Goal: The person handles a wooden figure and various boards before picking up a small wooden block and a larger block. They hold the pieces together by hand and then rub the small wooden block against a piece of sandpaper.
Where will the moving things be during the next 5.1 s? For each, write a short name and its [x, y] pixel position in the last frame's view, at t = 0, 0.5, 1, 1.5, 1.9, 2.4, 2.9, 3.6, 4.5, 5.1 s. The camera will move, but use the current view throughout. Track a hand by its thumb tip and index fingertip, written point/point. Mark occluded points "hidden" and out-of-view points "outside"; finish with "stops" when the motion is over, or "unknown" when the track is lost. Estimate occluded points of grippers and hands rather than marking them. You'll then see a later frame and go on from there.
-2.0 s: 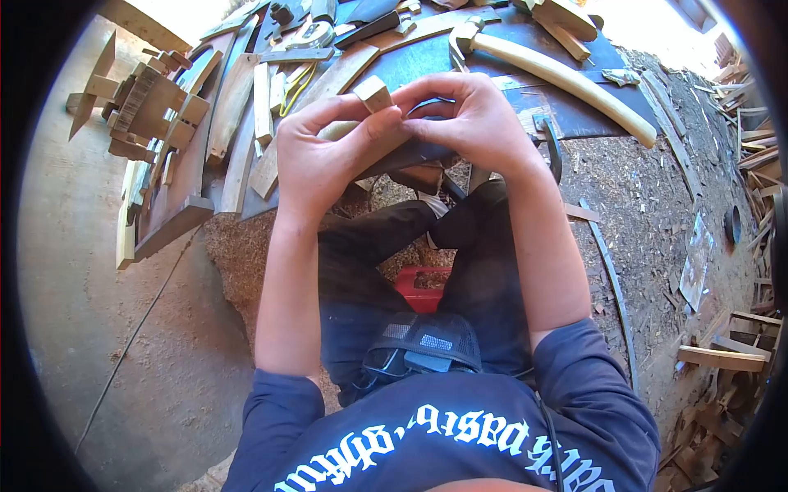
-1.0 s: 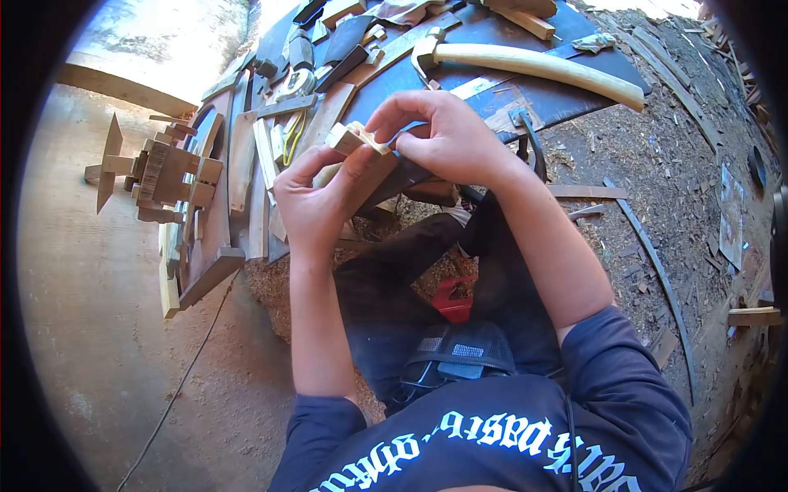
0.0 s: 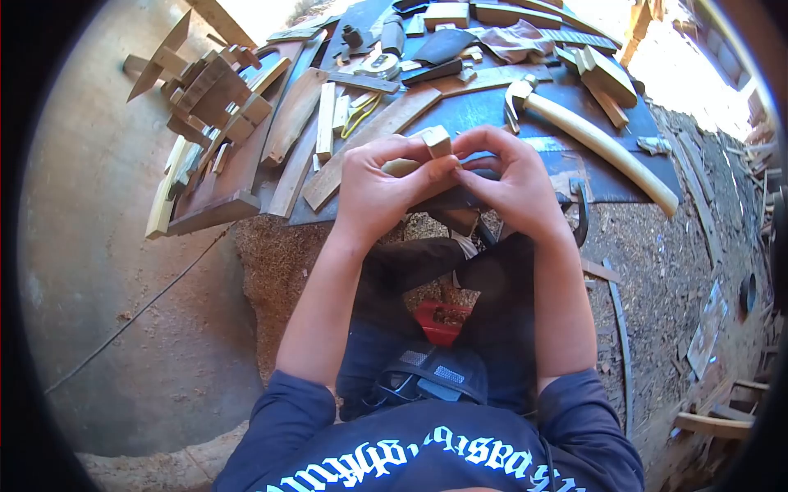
small wooden block: [438, 145] [442, 144] [443, 143] [443, 147] [438, 140] [454, 144] [456, 138] stops
left hand: [450, 166]/[439, 156] [451, 168]/[442, 148] [453, 174]/[439, 158] [438, 180]/[430, 143] [438, 170]/[432, 148] [432, 171]/[423, 137] [409, 149]/[397, 109] [411, 148]/[407, 125] stops
right hand: [458, 169]/[453, 149] [456, 174]/[452, 149] [453, 174]/[453, 149] [455, 166]/[454, 145] [459, 159]/[458, 146] [465, 163]/[462, 150] [467, 157]/[461, 144] stops

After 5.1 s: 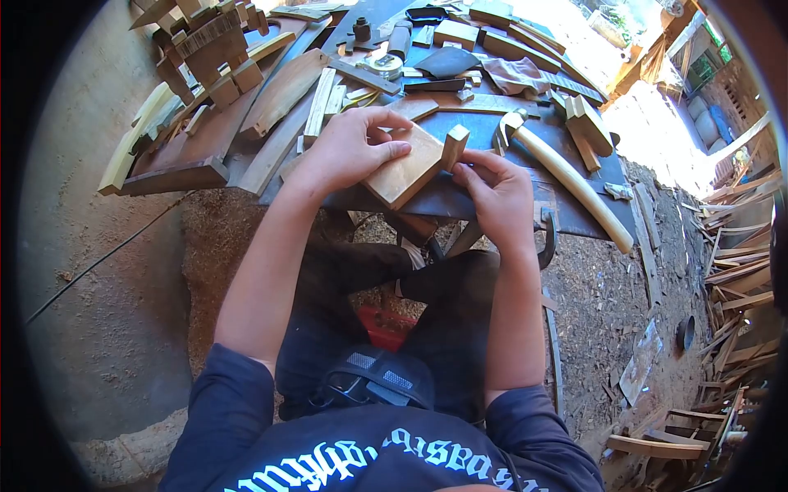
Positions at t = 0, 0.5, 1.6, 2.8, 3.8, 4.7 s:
small wooden block: [453, 148] [453, 147] [452, 148] [434, 166] [436, 171] [410, 190]
wooden figure of joined blocks: [587, 128] [587, 128] [587, 128] [587, 128] [577, 112] [595, 109]
left hand: [405, 150]/[406, 129] [404, 151]/[405, 132] [405, 152]/[405, 134] [433, 187]/[412, 95] [426, 190]/[408, 110] [404, 216]/[429, 133]
right hand: [459, 168]/[456, 155] [459, 168]/[456, 154] [459, 168]/[456, 155] [443, 183]/[444, 170] [585, 101]/[602, 96] [633, 100]/[574, 62]

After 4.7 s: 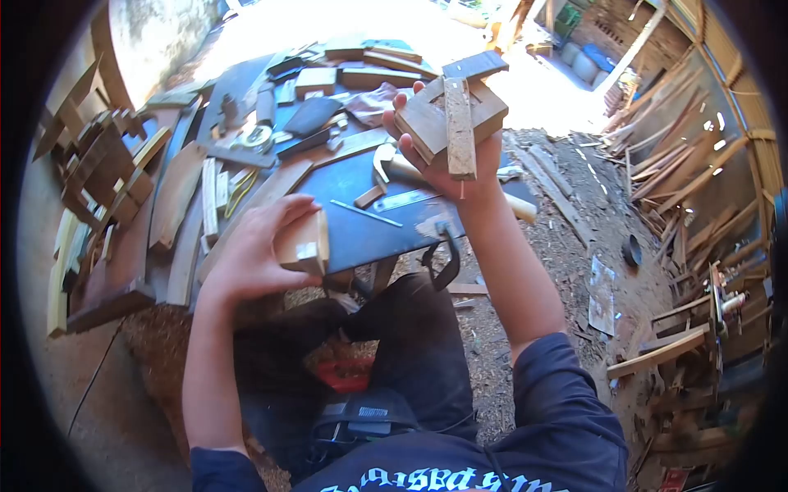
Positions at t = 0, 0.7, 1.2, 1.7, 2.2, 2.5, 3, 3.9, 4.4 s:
small wooden block: [310, 258] [311, 253] [314, 248] [320, 243] [315, 244] [313, 246] [318, 244] [316, 241] [358, 213]
large square wooden block: [300, 240] [301, 235] [302, 235] [300, 242] [299, 244] [298, 244] [301, 231] [299, 233] [302, 224]
wooden figure of joined blocks: [452, 119] [471, 125] [355, 145] [290, 199] [272, 203] [274, 204] [399, 117] [428, 142] [428, 142]
left hand: [314, 283]/[309, 200] [319, 276]/[307, 197] [317, 275]/[301, 200] [321, 273]/[299, 217] [321, 275]/[299, 222] [322, 271]/[303, 234] [319, 271]/[297, 192] [321, 267]/[303, 195] [319, 248]/[287, 190]
right hand: [488, 94]/[421, 82] [479, 104]/[471, 107] [393, 158]/[380, 121] [326, 212]/[314, 208] [316, 218]/[298, 211] [313, 225]/[294, 215] [424, 138]/[416, 110] [324, 268]/[310, 219] [357, 197]/[344, 190]

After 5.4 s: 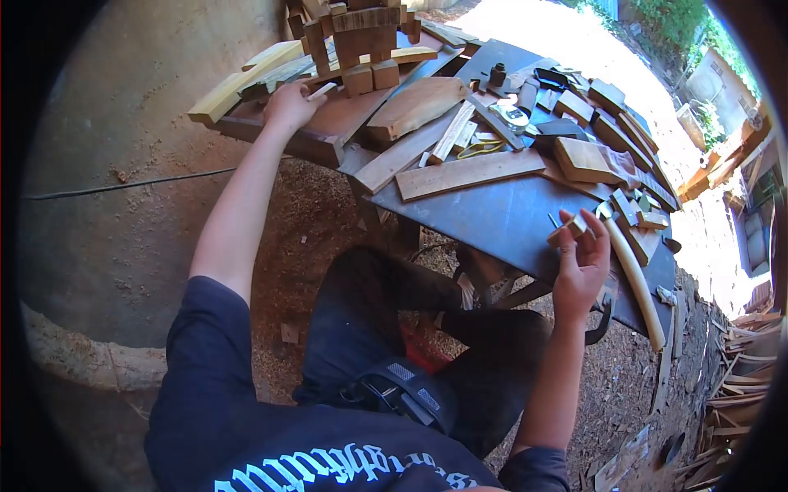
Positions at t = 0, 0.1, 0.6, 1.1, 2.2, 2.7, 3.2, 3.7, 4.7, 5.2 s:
small wooden block: [568, 231] [563, 235] [549, 238] [557, 244] [558, 245] [557, 245] [557, 245] [557, 245] [556, 247] [567, 255]
small wooden block: [320, 92] [320, 92] [504, 205] [491, 207] [481, 204] stops
long pale wooden strip: [452, 132] [452, 132] [452, 132] [452, 132] [452, 132] [454, 130] [475, 117] [536, 204] stops
left hand: [320, 96]/[308, 92] [326, 101]/[316, 96] [493, 226]/[500, 203] [490, 225]/[487, 199] [478, 228]/[477, 194] [447, 158]/[427, 140] [440, 133]/[435, 135] [476, 181]/[492, 168] [488, 206]/[506, 175] [488, 205]/[506, 176]
right hand: [566, 231]/[582, 212] [561, 234]/[576, 215] [543, 247]/[561, 212] [551, 252]/[563, 216] [555, 251]/[573, 214] [575, 251]/[589, 217] [597, 249]/[612, 232] [580, 253]/[593, 231] [570, 244]/[588, 233] [581, 252]/[599, 234]

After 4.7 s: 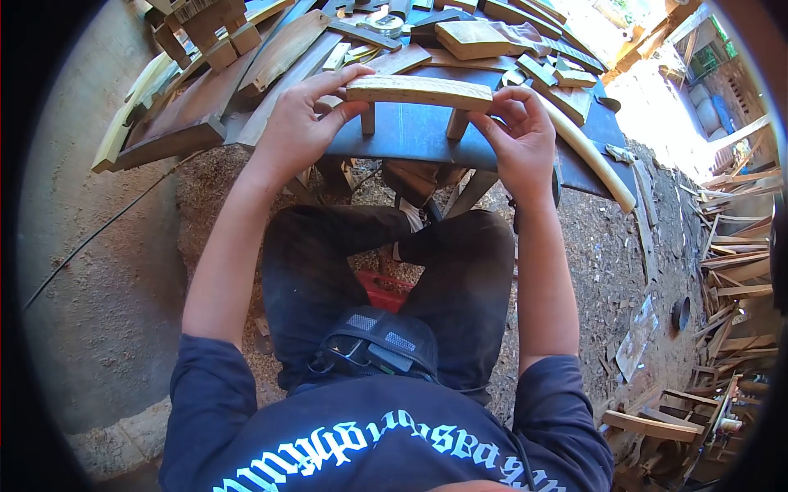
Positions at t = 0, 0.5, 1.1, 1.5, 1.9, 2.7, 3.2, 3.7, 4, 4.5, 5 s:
small wooden block: [458, 123] [474, 126] stops
long pale wooden strip: [419, 91] [421, 93] [435, 96] [425, 90] stops
right hand: [475, 114]/[491, 97] [490, 118]/[505, 94] [485, 120]/[490, 76] [476, 107]/[472, 79] [474, 112]/[469, 85] [485, 119]/[470, 83] [484, 116]/[479, 82] [484, 116]/[483, 84] [483, 117]/[481, 86] [485, 118]/[481, 90] [482, 120]/[479, 92]

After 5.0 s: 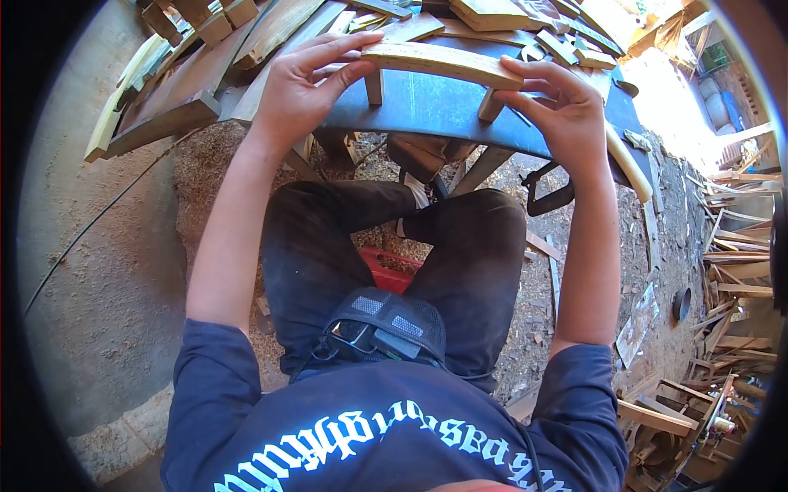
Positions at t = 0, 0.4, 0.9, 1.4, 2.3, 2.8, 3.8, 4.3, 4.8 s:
small wooden block: [491, 105] [491, 105] [513, 71] [505, 48] stops
small wooden block: [374, 86] [373, 87] [344, 53] [343, 84] [652, 240] [629, 148] [605, 18] [616, 156] [644, 187]
long pale wooden strip: [442, 61] [442, 64] outside outside stops
claw hammer with wooden handle: [612, 139] [612, 139] [612, 139] [612, 139] [612, 139] [601, 104] outside [590, 23] [590, 23]
dark piece of sandpaper: hidden hidden hidden hidden hidden hidden outside outside [616, 145]
left hand: [365, 72]/[378, 38] [367, 73]/[379, 37] [324, 48]/[323, 16] [289, 92]/[308, 30] [548, 136]/[548, 120] [515, 96]/[511, 79] [457, 7]/outside outside [603, 158]/[620, 125]
right hand: [504, 94]/[502, 65] [504, 96]/[503, 65] [532, 45]/[536, 26] [417, 114]/[402, 79] [636, 224]/[644, 222] [613, 155]/[631, 151] [585, 17]/[600, 18] [593, 146]/[606, 147] [629, 159]/[633, 180]

